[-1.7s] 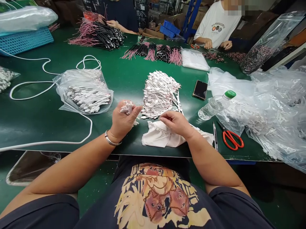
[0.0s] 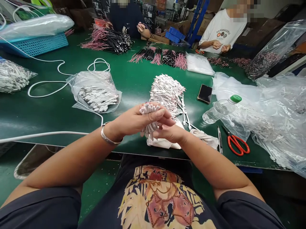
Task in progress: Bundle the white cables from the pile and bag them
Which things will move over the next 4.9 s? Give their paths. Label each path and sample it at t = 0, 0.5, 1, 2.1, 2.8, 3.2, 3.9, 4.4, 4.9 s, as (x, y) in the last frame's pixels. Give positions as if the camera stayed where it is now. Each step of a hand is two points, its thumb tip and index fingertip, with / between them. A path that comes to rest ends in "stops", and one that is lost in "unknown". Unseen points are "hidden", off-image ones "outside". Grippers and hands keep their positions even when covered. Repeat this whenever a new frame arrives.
bundle of short white cables: (150, 120) (157, 116) (157, 117) (158, 120) (159, 120) (159, 121) (154, 114) (156, 119) (157, 121)
left hand: (165, 112)/(169, 117) (167, 109)/(170, 108) (164, 111)/(170, 114) (160, 106)/(166, 112) (161, 107)/(166, 111) (162, 109)/(168, 113) (161, 108)/(163, 106) (165, 113)/(166, 111) (167, 117)/(172, 116)
right hand: (153, 135)/(141, 125) (151, 126)/(146, 128) (158, 118)/(147, 127) (159, 121)/(149, 124) (160, 126)/(150, 122) (156, 124)/(150, 124) (152, 128)/(149, 129) (152, 134)/(148, 133) (154, 131)/(150, 130)

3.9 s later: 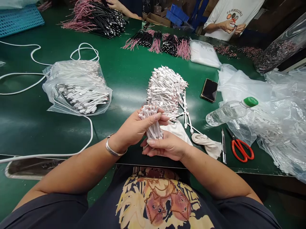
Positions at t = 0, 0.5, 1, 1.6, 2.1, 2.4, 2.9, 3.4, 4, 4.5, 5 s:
bundle of short white cables: (152, 123) (154, 130) (156, 133) (156, 127) (160, 123) (160, 123) (160, 123) (157, 126) (156, 124) (156, 130) (139, 117)
left hand: (160, 116)/(163, 112) (166, 124)/(167, 121) (169, 128)/(174, 126) (164, 121)/(168, 116) (158, 117)/(163, 111) (157, 114)/(159, 110) (160, 116)/(160, 112) (163, 119)/(164, 117) (161, 116)/(164, 115) (166, 124)/(169, 118) (153, 117)/(155, 113)
right hand: (148, 142)/(145, 140) (149, 150)/(144, 144) (151, 147)/(146, 141) (148, 139)/(146, 142) (153, 131)/(147, 130) (153, 130)/(148, 128) (152, 130)/(149, 130) (150, 134)/(148, 136) (152, 130)/(153, 136) (148, 141)/(153, 143) (154, 136)/(152, 128)

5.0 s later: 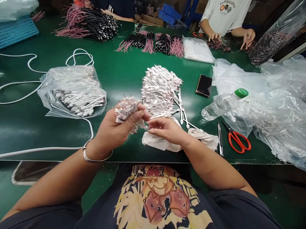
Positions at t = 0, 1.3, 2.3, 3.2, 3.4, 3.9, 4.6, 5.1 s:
bundle of short white cables: (130, 114) (122, 121) (128, 117) (150, 124) (144, 118) (138, 114) (139, 115) (140, 115)
left hand: (143, 114)/(146, 110) (133, 117)/(136, 115) (137, 109)/(138, 108) (158, 114)/(160, 116) (148, 105)/(150, 107) (139, 99)/(142, 100) (142, 102)/(147, 101) (142, 102)/(147, 100)
right hand: (148, 133)/(146, 126) (145, 137)/(145, 138) (148, 128)/(147, 125) (143, 134)/(145, 136) (148, 134)/(147, 130) (153, 121)/(157, 128) (150, 123)/(152, 125) (154, 118)/(155, 125)

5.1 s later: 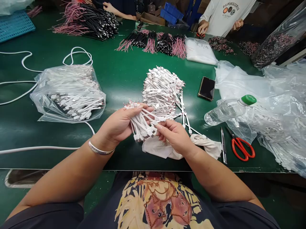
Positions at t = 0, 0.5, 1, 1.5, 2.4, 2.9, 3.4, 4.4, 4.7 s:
right hand: (157, 125)/(157, 132) (161, 121)/(160, 127) (156, 125)/(157, 132) (161, 122)/(160, 128) (151, 132)/(153, 132) (158, 122)/(158, 131) (162, 119)/(161, 130) (155, 127)/(156, 129) (150, 135)/(153, 137)

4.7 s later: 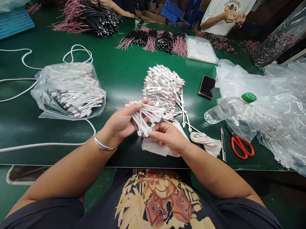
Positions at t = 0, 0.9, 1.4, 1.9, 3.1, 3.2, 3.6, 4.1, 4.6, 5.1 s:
right hand: (149, 132)/(153, 134) (155, 126)/(157, 130) (151, 130)/(152, 134) (155, 124)/(158, 130) (153, 126)/(154, 131) (150, 129)/(151, 133) (152, 129)/(154, 134) (151, 130)/(154, 134) (149, 132)/(151, 134) (149, 134)/(149, 132)

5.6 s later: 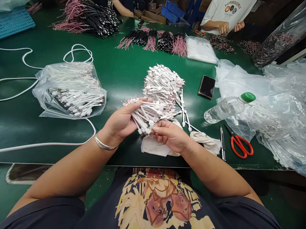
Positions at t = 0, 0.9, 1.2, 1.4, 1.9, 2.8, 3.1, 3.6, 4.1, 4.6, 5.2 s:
bundle of short white cables: (145, 115) (144, 112) (140, 109) (143, 111) (148, 120) (153, 126) stops
left hand: (143, 103)/(148, 100) (141, 99)/(148, 97) (135, 97)/(140, 93) (138, 98)/(143, 94) (143, 105)/(149, 101) (150, 111)/(157, 109) stops
right hand: (153, 128)/(156, 130) (167, 144)/(171, 150) (213, 166)/(209, 172) (229, 171)/(221, 177) (160, 139)/(158, 146) (159, 138)/(156, 138) (156, 140)/(153, 138) (157, 138)/(155, 137) (149, 147)/(149, 148) (158, 142)/(154, 148) (162, 142)/(157, 148)

